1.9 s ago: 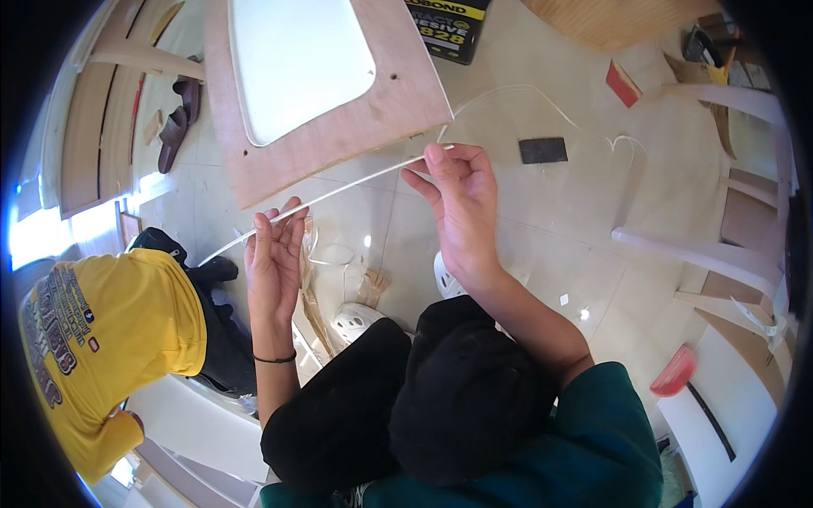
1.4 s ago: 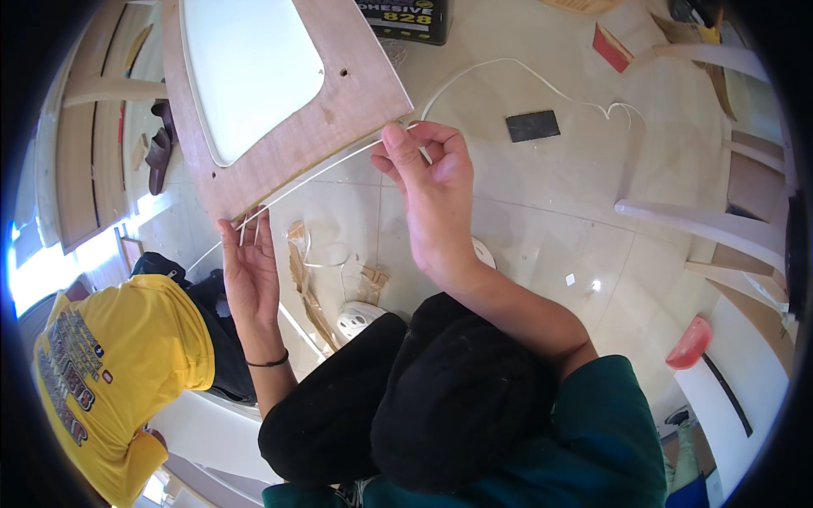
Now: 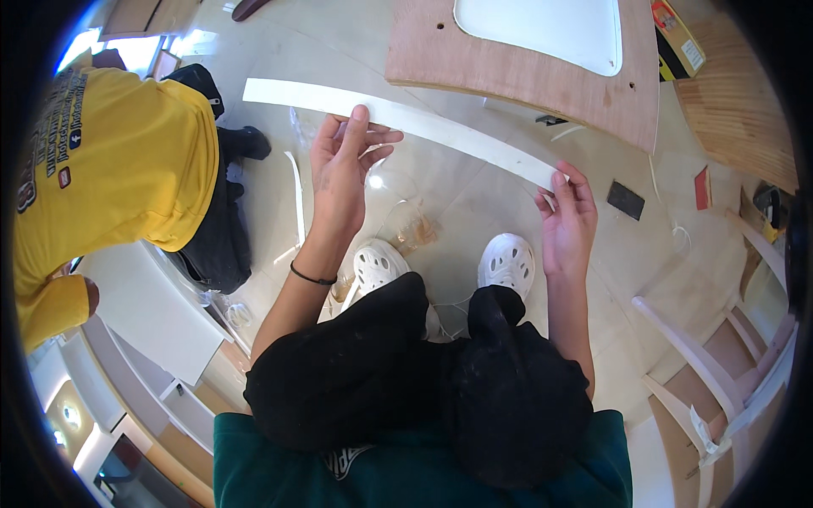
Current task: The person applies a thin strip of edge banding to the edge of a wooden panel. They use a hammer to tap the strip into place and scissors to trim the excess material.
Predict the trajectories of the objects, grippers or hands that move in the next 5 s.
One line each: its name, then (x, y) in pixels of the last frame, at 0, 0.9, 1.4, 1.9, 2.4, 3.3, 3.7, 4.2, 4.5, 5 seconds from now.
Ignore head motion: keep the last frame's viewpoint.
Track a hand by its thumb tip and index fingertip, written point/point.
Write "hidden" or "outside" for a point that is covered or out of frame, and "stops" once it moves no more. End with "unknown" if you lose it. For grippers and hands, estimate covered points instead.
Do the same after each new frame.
white edge banding strip: (404, 118) (326, 104) (579, 215) (598, 188) (372, 140) (379, 134) (351, 120) (606, 125) (607, 204) (552, 195)
left hand: (359, 108)/(371, 113) (324, 109)/(337, 114) (556, 247)/(555, 214) (469, 191)/(464, 134) (338, 126)/(354, 115) (339, 115)/(357, 104) (347, 133)/(357, 98) (436, 170)/(442, 121) (437, 203)/(448, 159) (365, 144)/(380, 120)
right hand: (561, 173)/(559, 161) (499, 190)/(505, 177) (464, 213)/(484, 189) (509, 220)/(525, 184) (524, 205)/(565, 145) (530, 208)/(551, 166) (504, 211)/(516, 172) (471, 205)/(493, 166) (501, 197)/(536, 165) (542, 202)/(550, 169)

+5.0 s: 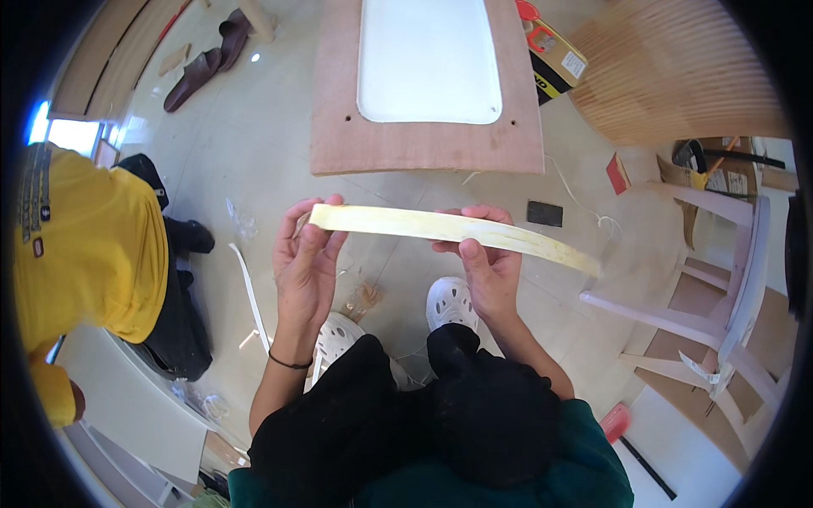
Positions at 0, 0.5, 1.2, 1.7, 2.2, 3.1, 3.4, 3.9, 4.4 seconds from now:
white edge banding strip: (473, 231) (478, 209) (475, 200) (367, 220) (343, 215) (383, 180) (385, 178) (382, 174) (383, 171)
left hand: (307, 224)/(315, 201) (321, 204)/(337, 185) (320, 205)/(334, 186) (392, 255)/(389, 226) (242, 226)/(253, 210) (281, 187)/(294, 185) (282, 186)/(296, 183) (276, 183)/(291, 178) (283, 181)/(297, 178)
right hand: (465, 240)/(466, 210) (525, 220)/(520, 198) (539, 213)/(534, 190) (416, 278)/(414, 230) (519, 223)/(502, 215) (520, 188)/(512, 184) (524, 186)/(513, 179) stops

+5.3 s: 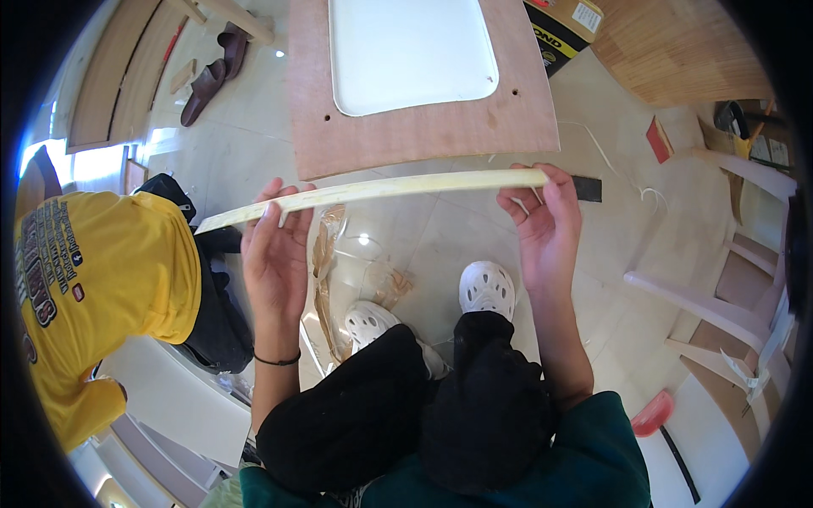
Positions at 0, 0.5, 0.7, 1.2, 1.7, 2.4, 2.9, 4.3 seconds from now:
white edge banding strip: (371, 189) (294, 227) (428, 149) (537, 223) (508, 226) (473, 197) (455, 183) (459, 161)
left hand: (267, 213)/(279, 187) (299, 225)/(303, 196) (377, 227)/(363, 175) (425, 287)/(414, 267) (347, 220)/(315, 202) (303, 199)/(322, 179) (313, 200)/(321, 177) (310, 192)/(320, 170)
right hand: (550, 186)/(537, 170) (428, 275)/(426, 248) (414, 269)/(413, 243) (488, 248)/(481, 221) (495, 232)/(494, 216) (473, 198)/(476, 176) (473, 189)/(481, 156) (544, 161)/(542, 141)

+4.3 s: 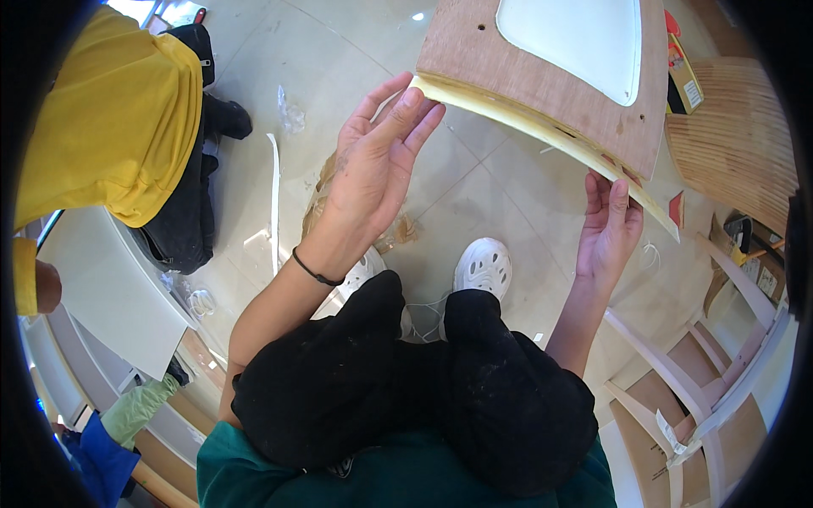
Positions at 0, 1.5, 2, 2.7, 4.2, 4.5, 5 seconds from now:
left hand: (410, 91)/(415, 77) (405, 90)/(412, 76) (393, 90)/(402, 77) (386, 89)/(397, 76) stops
right hand: (622, 183)/(620, 164) (621, 189)/(622, 170) (617, 188)/(615, 173) (616, 184)/(615, 176) (626, 187)/(625, 175) stops

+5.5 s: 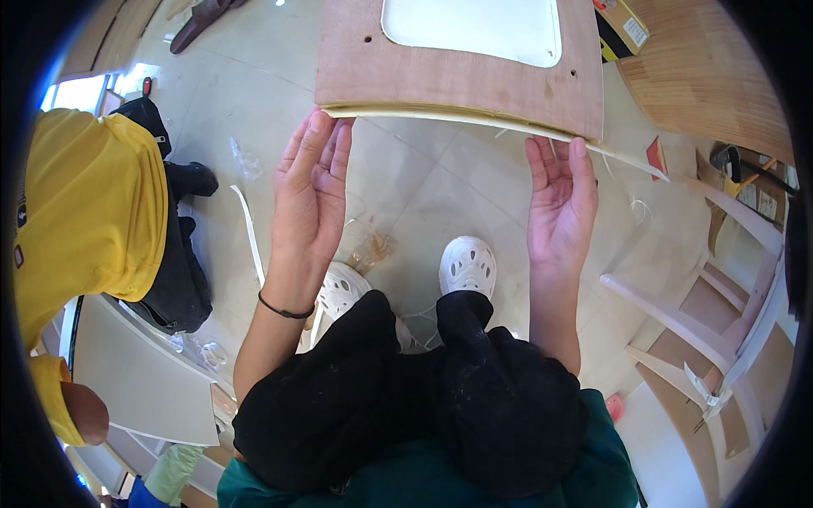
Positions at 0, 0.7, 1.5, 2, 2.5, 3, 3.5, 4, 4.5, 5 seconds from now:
white edge banding strip: (508, 124) (502, 131) (498, 118) (498, 111) (500, 107) (507, 111) (509, 109) (506, 110) (508, 108) (522, 119)
left hand: (310, 122)/(323, 105) (381, 131)/(387, 116) (411, 110)/(433, 110) (413, 103)/(437, 102) stops
right hand: (578, 147)/(570, 136) (532, 140)/(530, 124) (545, 132)/(534, 119) unknown

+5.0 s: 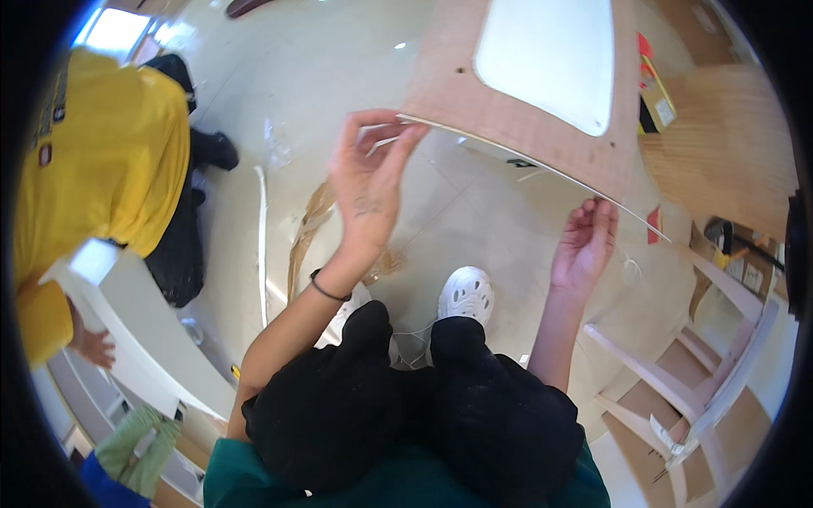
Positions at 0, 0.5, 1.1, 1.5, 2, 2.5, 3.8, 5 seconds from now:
left hand: (419, 133)/(399, 116) (427, 134)/(386, 94) (529, 174)/(538, 166) (543, 171)/(555, 171) (538, 166)/(548, 168) (535, 155)/(533, 164) (522, 150)/(519, 153) (525, 155)/(524, 159)
right hand: (606, 210)/(607, 202) (596, 220)/(609, 228) (563, 179)/(569, 170) (573, 178)/(574, 165) (571, 180)/(571, 166) (582, 208)/(606, 197) (594, 183)/(573, 179) (583, 181)/(554, 172)

